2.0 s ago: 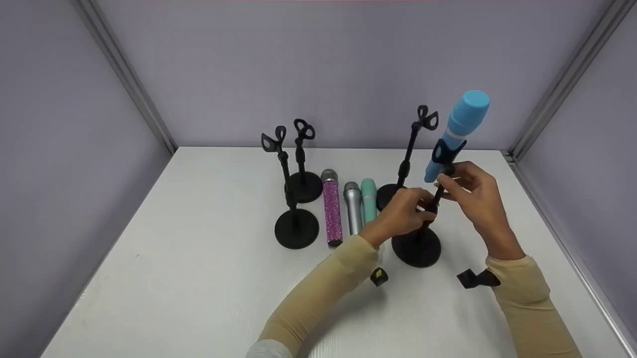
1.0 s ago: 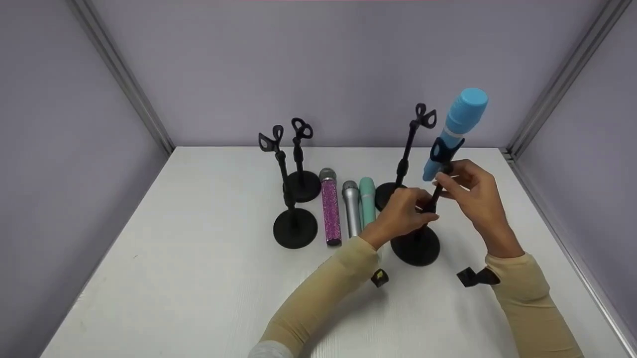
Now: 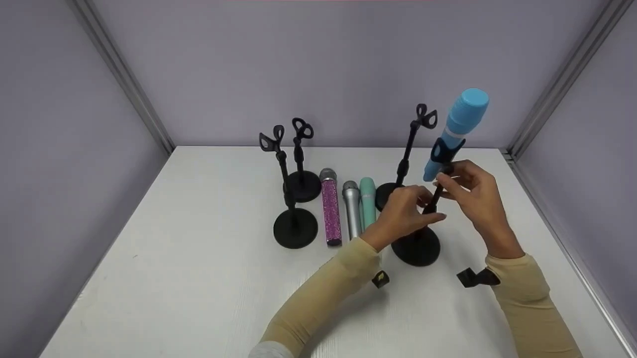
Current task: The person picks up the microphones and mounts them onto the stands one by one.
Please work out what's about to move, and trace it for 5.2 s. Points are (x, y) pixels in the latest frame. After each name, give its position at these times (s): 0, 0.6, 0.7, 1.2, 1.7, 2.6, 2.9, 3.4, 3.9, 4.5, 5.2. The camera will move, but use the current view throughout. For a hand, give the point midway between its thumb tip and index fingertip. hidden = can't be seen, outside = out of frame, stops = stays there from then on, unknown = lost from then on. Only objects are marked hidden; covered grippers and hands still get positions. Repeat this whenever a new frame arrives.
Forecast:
left hand: (439, 209) (436, 210) (436, 210) (438, 209) (436, 210) (435, 209) (435, 209) (434, 210) (434, 211) (414, 225) (410, 244)
right hand: (438, 173) (438, 174) (438, 174) (438, 174) (438, 174) (436, 176) (435, 178) (436, 178) (437, 178) (437, 210) (424, 235)

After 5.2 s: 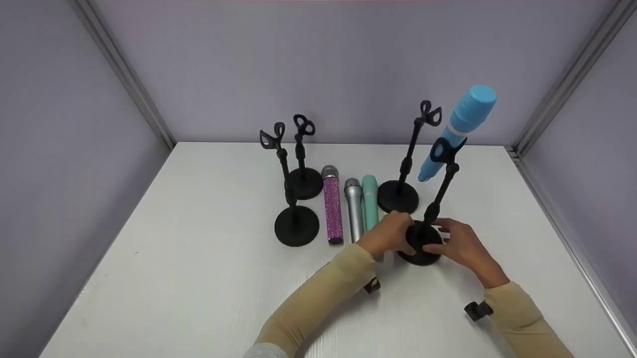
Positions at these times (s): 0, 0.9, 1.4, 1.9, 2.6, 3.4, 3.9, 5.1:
black stand with blue microphone: (434, 209) (452, 206) (472, 200) (482, 194) (487, 186) stops
left hand: (412, 243) (427, 242) (445, 235) (455, 230) (460, 221) (431, 210) (386, 207) (357, 193)
right hand: (426, 234) (439, 242) (459, 236) (469, 227) (473, 217) (465, 224) (440, 206) (406, 208)

